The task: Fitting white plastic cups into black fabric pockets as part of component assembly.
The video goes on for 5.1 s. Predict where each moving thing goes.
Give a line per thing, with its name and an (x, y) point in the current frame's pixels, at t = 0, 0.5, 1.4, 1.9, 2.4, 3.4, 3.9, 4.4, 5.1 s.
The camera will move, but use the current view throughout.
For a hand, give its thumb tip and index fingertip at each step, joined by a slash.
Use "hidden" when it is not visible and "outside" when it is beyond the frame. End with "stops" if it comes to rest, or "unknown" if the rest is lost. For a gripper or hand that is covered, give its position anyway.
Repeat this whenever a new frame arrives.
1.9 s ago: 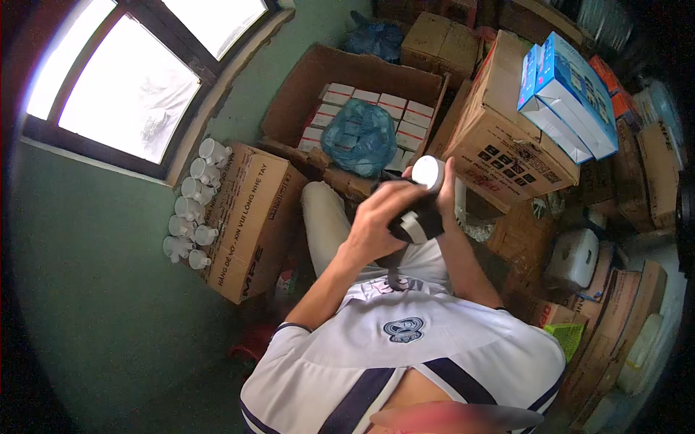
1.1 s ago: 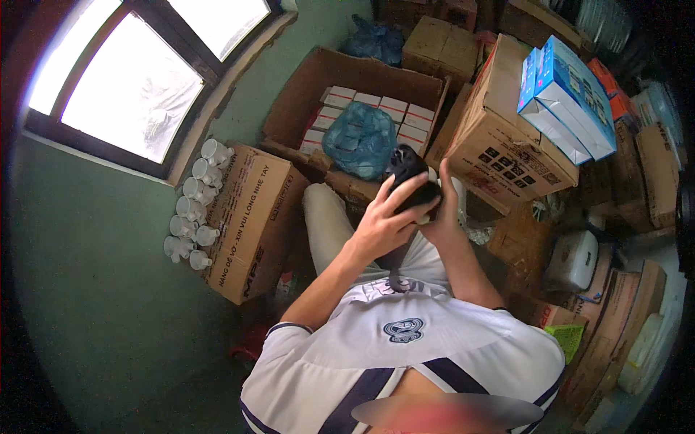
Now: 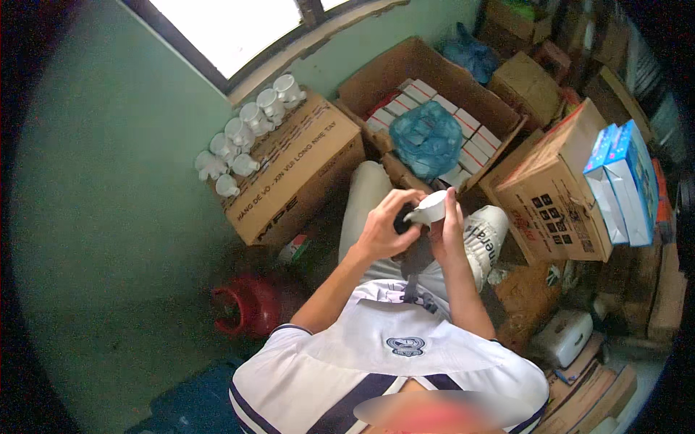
black fabric cloth: (408, 226) (355, 225) (251, 204) (332, 196) (430, 220) (433, 201) (427, 206) (433, 219) (432, 210)
white round plastic cup: (431, 207) (334, 178) (227, 182) stops
left hand: (415, 226)/(419, 194) (335, 201)/(324, 189) (225, 190)/(218, 198) (313, 179)/(312, 170) (427, 190)/(430, 189) (421, 202)/(420, 196) (414, 195)/(404, 182) (409, 215)/(410, 201) (390, 179)/(389, 176)
right hand: (457, 187)/(436, 196) (386, 206)/(384, 195) (422, 208)/(418, 204) (424, 209)/(415, 204) (437, 220)/(433, 207) (443, 217)/(444, 209) (439, 221)/(443, 222) (455, 226)/(470, 226) (481, 219)/(483, 218)

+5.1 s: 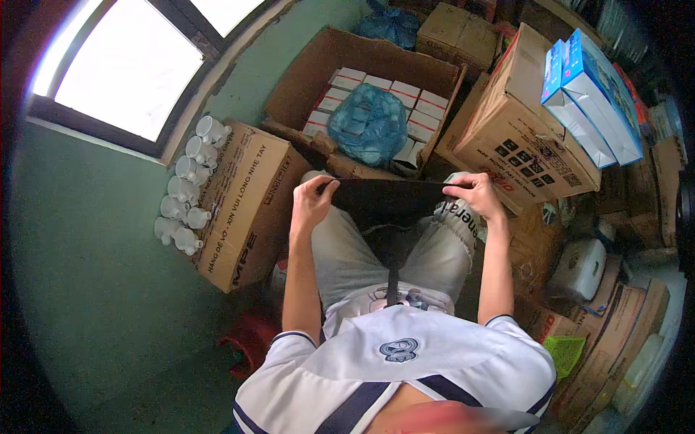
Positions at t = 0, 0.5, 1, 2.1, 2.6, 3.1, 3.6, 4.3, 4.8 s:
black fabric cloth: (389, 199) (387, 188) (386, 201) (400, 128) (389, 140) (393, 188) (411, 198) (411, 163) (416, 205)
left hand: (335, 182)/(334, 179) (384, 186)/(385, 185) (371, 179)/(381, 187) (381, 134)/(393, 126) (362, 101)/(368, 109) (427, 228)/(430, 202) (434, 257)/(442, 233) (426, 199)/(428, 179) (458, 245)/(464, 225)
right hand: (446, 190)/(448, 188) (386, 199)/(389, 191) (407, 193)/(394, 181) (384, 156)/(407, 121) (450, 164)/(431, 164) (420, 177)/(401, 182) (437, 177)/(401, 166) (439, 161)/(404, 148) (401, 179)/(387, 167)

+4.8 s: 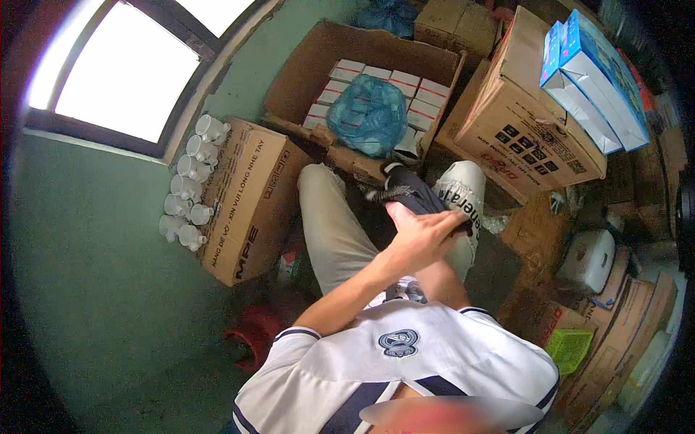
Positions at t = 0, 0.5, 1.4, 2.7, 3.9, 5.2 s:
black fabric cloth: (415, 195) (415, 169) (417, 162) (426, 169) (384, 203) (365, 171)
left hand: (457, 236)/(463, 214) (438, 221)/(437, 201) (425, 208)/(420, 181) (430, 229)/(446, 199) (372, 213)/(374, 197) (371, 177)/(360, 162)
right hand: (400, 169)/(387, 157) (411, 170)/(397, 153) (432, 157)/(412, 145) (453, 170)/(432, 157) (386, 209)/(379, 183) (381, 159)/(367, 155)

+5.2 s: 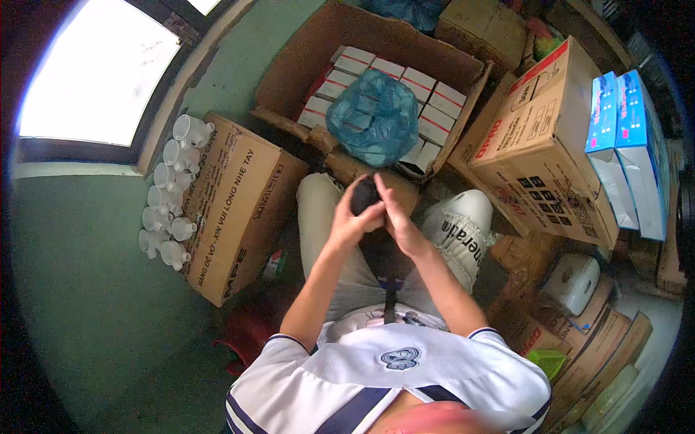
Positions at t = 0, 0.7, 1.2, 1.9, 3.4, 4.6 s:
black fabric cloth: (366, 197) (305, 198) (310, 198) (315, 196) (305, 200) (402, 259)
white round plastic cup: hidden hidden hidden hidden (387, 128) (436, 201)
blue plastic bag: (374, 118) (364, 118) (367, 118) (367, 129) (383, 144) (383, 144)
left hand: (374, 208)/(361, 183) (280, 208)/(297, 194) (297, 208)/(305, 206) (302, 207)/(307, 197) (288, 200)/(299, 189) (405, 260)/(424, 241)
right hand: (387, 191)/(369, 178) (348, 150)/(346, 145) (352, 155)/(352, 139) (384, 142)/(392, 135) (373, 138)/(401, 113) (465, 172)/(448, 169)

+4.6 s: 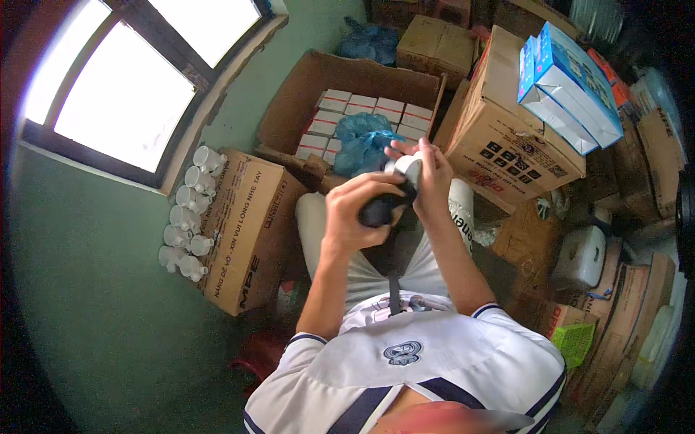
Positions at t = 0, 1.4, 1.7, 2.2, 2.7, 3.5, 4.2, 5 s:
black fabric cloth: (383, 204) (362, 201) (369, 205) (382, 209) (384, 188) (377, 207) (389, 194) (414, 208)
white round plastic cup: (407, 169) (390, 186) (403, 180) (417, 174) (409, 196) (425, 177) (403, 220) (426, 235)
left hand: (387, 207)/(395, 183) (384, 200)/(373, 177) (382, 208)/(384, 187) (395, 212)/(401, 190) (400, 190)/(396, 168) (378, 203)/(371, 183) (391, 189)/(391, 176) (411, 230)/(410, 207)
right hand: (422, 140)/(411, 143) (400, 167)/(387, 169) (419, 151)/(406, 154) (441, 147)/(401, 161) (422, 157)/(408, 170) (450, 162)/(419, 163) (425, 181)/(402, 191) (445, 177)/(413, 196)

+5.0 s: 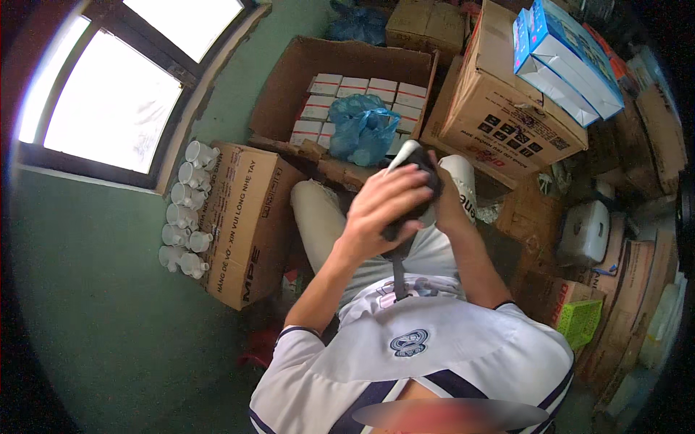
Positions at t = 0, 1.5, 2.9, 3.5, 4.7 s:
black fabric cloth: (413, 184) (388, 185) (377, 211) (393, 216) (399, 204)
white round plastic cup: (427, 213) (431, 191) (425, 200) (427, 192) hidden
left hand: (411, 208)/(408, 184) (395, 191)/(402, 169) (373, 182)/(384, 173) (398, 208)/(410, 195) (402, 217)/(409, 204)
right hand: (443, 152)/(411, 174) (418, 202)/(429, 176) (414, 223)/(420, 183) (415, 219)/(434, 147) (393, 221)/(432, 146)

